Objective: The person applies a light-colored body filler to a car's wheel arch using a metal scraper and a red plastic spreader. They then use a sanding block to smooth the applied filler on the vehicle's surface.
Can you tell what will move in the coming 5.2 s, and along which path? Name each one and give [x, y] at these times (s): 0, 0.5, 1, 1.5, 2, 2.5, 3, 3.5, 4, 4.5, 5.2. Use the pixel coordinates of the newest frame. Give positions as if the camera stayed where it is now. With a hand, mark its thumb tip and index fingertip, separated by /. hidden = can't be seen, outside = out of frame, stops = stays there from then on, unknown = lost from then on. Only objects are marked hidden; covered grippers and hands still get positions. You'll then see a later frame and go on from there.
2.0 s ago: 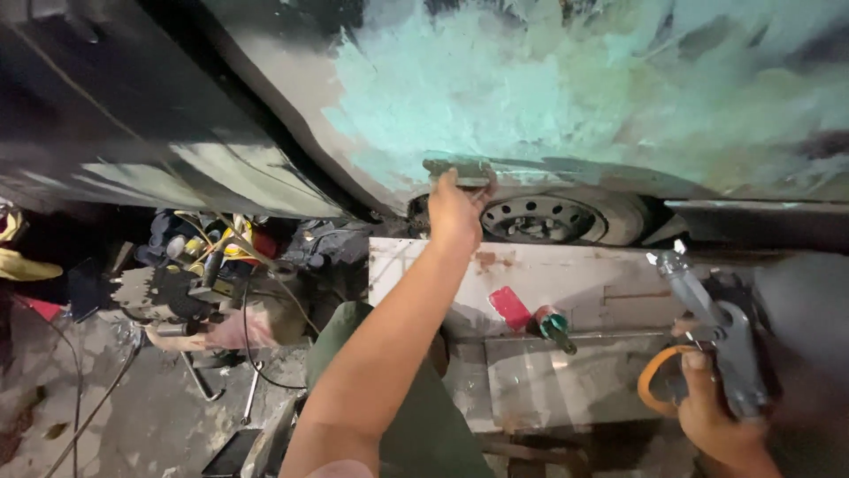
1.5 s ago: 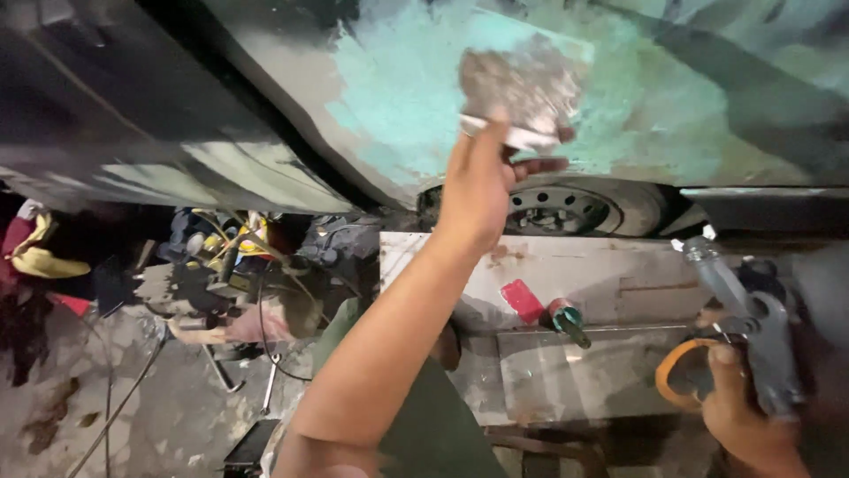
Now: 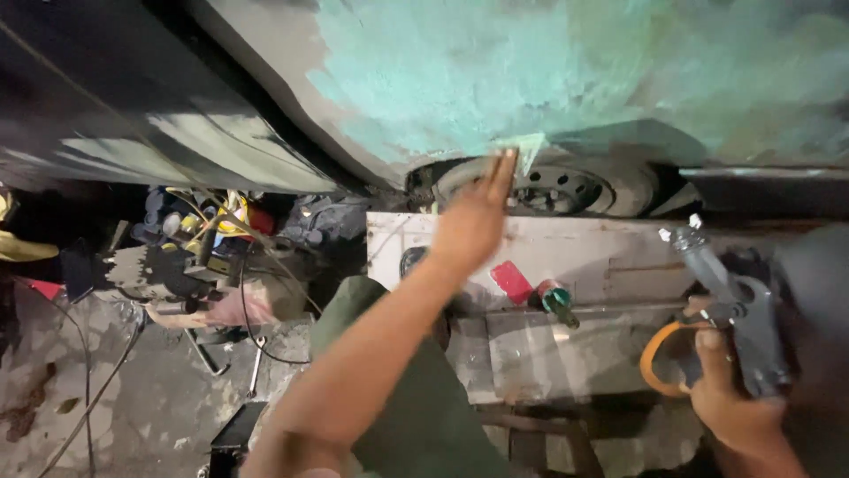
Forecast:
metal filler scraper: [517, 153] [469, 133] [468, 139] [480, 184] [475, 136] [536, 131] [525, 159] [534, 161] [493, 173] [447, 150] [481, 127]
gray spray gun with cup and orange hose: [749, 319] [758, 315] [766, 310] [787, 314] [762, 316] outside outside outside outside [825, 226] [825, 270]
left hand: [491, 200]/[504, 146] [461, 163]/[469, 125] [458, 175]/[477, 138] [477, 228]/[474, 197] [477, 139]/[475, 136] [517, 161]/[520, 143] [516, 169]/[506, 164] [529, 171]/[513, 168] [488, 181]/[486, 165] [441, 159]/[439, 161] [507, 178]/[479, 137]
right hand: [711, 328]/[697, 319] [715, 328]/[708, 324] [726, 320]/[707, 320] [739, 318]/[727, 312] [719, 333]/[707, 321] outside outside outside [832, 292]/outside [818, 289]/[800, 286] [777, 290]/[803, 268]

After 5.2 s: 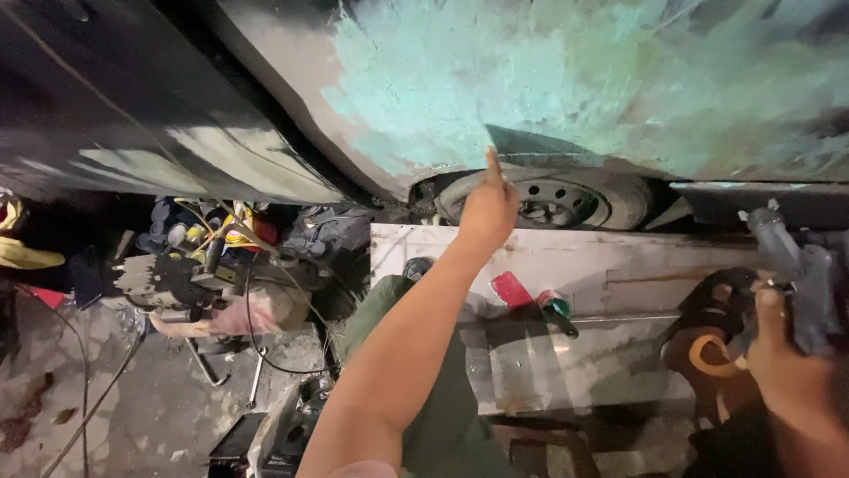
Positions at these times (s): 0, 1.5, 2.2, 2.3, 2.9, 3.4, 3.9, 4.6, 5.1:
metal filler scraper: [487, 143] [582, 205] [581, 187] [578, 189] [619, 185] [648, 221] [688, 187] [702, 222] [736, 231]
gray spray gun with cup and orange hose: [809, 279] [825, 294] outside outside outside outside outside outside outside
left hand: [510, 191]/[484, 152] [575, 216]/[547, 218] [578, 198]/[565, 201] [573, 199]/[565, 202] [626, 183]/[591, 190] [651, 230]/[629, 236] [682, 183]/[666, 188] [703, 231]/[699, 238] [737, 241]/[699, 238]
right hand: [765, 298]/[789, 278] [775, 299]/[780, 297] outside outside outside outside outside outside outside

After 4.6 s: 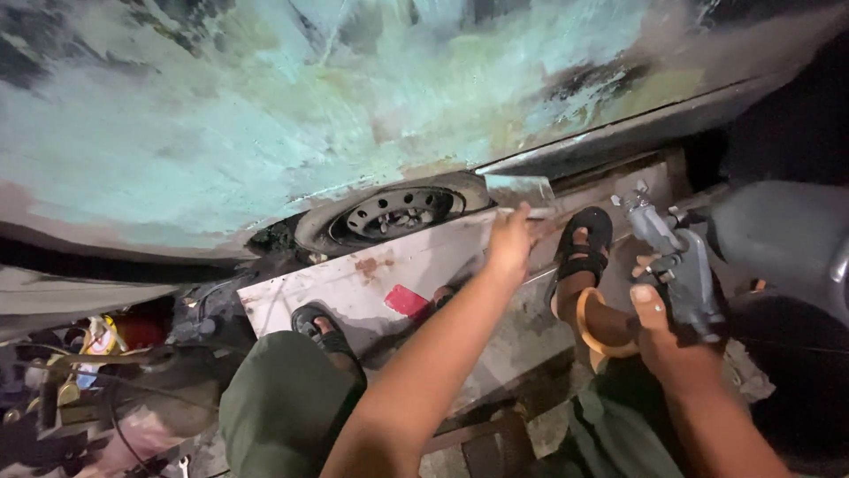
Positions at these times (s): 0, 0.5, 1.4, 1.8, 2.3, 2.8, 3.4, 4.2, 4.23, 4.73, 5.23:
metal filler scraper: [521, 195] [548, 196] [493, 233] [365, 270] [343, 275] [313, 294] [323, 276] [373, 262] [375, 262] [382, 249] [325, 267]
gray spray gun with cup and orange hose: [686, 266] [683, 263] [669, 265] [660, 273] [615, 283] [507, 277] [540, 267] [666, 269] [675, 270] [599, 285] [497, 271]
left hand: [524, 205]/[526, 210] [548, 208]/[527, 210] [493, 249]/[500, 245] [354, 295]/[353, 299] [339, 297]/[351, 289] [313, 318]/[314, 319] [292, 302]/[298, 280] [336, 285]/[343, 263] [337, 285]/[345, 263] [349, 278]/[360, 254] [308, 294]/[318, 302]
right hand: [642, 289]/[648, 265] [642, 289]/[681, 242] [627, 285]/[639, 265] [626, 301]/[627, 283] [574, 304]/[575, 311] [484, 298]/[501, 275] [523, 281]/[545, 276] [617, 292]/[617, 292] [626, 292]/[622, 290] [562, 305]/[591, 270] [490, 303]/[502, 275]

